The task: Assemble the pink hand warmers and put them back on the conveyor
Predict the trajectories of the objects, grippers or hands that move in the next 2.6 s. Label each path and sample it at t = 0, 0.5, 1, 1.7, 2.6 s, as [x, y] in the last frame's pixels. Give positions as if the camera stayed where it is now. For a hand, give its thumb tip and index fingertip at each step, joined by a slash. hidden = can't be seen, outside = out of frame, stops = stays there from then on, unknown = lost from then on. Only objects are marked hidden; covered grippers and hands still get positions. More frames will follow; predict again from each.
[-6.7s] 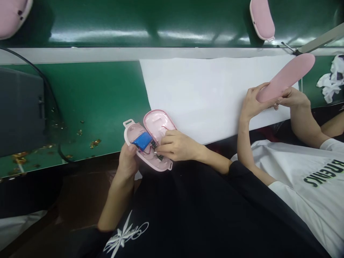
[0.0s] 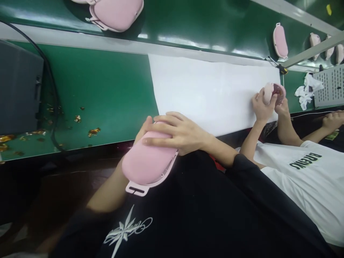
pink hand warmer: [149, 158] [150, 132] [156, 131] [161, 130] [155, 130]
right hand: [165, 145]/[143, 140] [163, 157]/[150, 122] [175, 142]/[159, 118] [175, 130]/[161, 115] [167, 134]/[146, 121]

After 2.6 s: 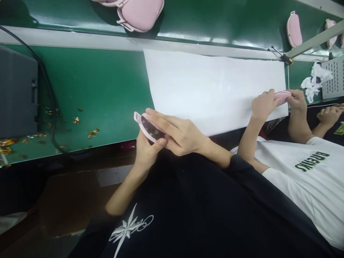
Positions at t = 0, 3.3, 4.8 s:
pink hand warmer: [153, 129] [185, 117] [254, 2]
pink hand warmer: [109, 2] [109, 2] [155, 2]
pink hand warmer: [141, 12] [141, 12] [206, 13]
left hand: [163, 138]/[159, 121] [173, 123]/[176, 119] [166, 49]/[142, 3]
right hand: [166, 133]/[143, 120] [182, 126]/[178, 116] [189, 22]/outside

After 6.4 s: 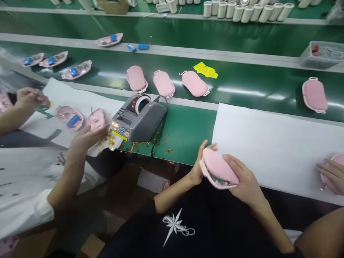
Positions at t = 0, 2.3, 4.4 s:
pink hand warmer: [219, 168] [226, 164] [265, 227]
left hand: [205, 160]/[214, 144] [201, 161]/[207, 152] outside/[224, 224]
right hand: [223, 175]/[216, 158] [217, 162]/[219, 146] [220, 148]/[207, 171]

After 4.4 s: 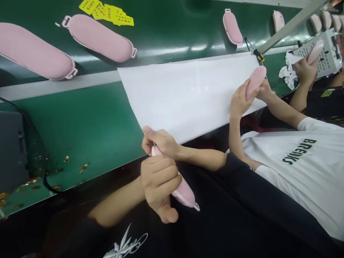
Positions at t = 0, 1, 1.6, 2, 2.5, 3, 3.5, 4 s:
pink hand warmer: [175, 181] [169, 127] [160, 130] [170, 30] [195, 13] stops
yellow label card: [123, 18] [123, 18] [123, 18] [123, 18] [123, 18] outside [177, 49] [201, 90]
left hand: [182, 220]/[174, 188] [163, 139]/[156, 128] [159, 132]/[155, 126] [147, 112]/[128, 90] [123, 134]/[115, 127] [126, 130]/[123, 124] [127, 130]/[125, 125] [123, 133]/[122, 126]
right hand: [141, 123]/[146, 153] [172, 134]/[167, 128] [167, 131]/[161, 126] [174, 69]/[171, 57] [146, 29]/[148, 21] [152, 25]/[156, 22] unknown

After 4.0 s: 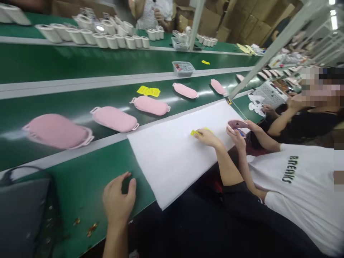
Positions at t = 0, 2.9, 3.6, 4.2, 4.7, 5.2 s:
pink hand warmer: [151, 105] [151, 105] [161, 109] [167, 193] [163, 184] [161, 181]
yellow label card: [195, 133] [204, 129] stops
left hand: [130, 181]/[129, 174] [134, 179]/[132, 175] [137, 169]/[131, 162] unknown
right hand: [194, 134]/[196, 132] [160, 97]/[161, 92] [160, 119]/[158, 104] [166, 164]/[166, 158] [161, 163]/[160, 153] [146, 156]/[150, 151]

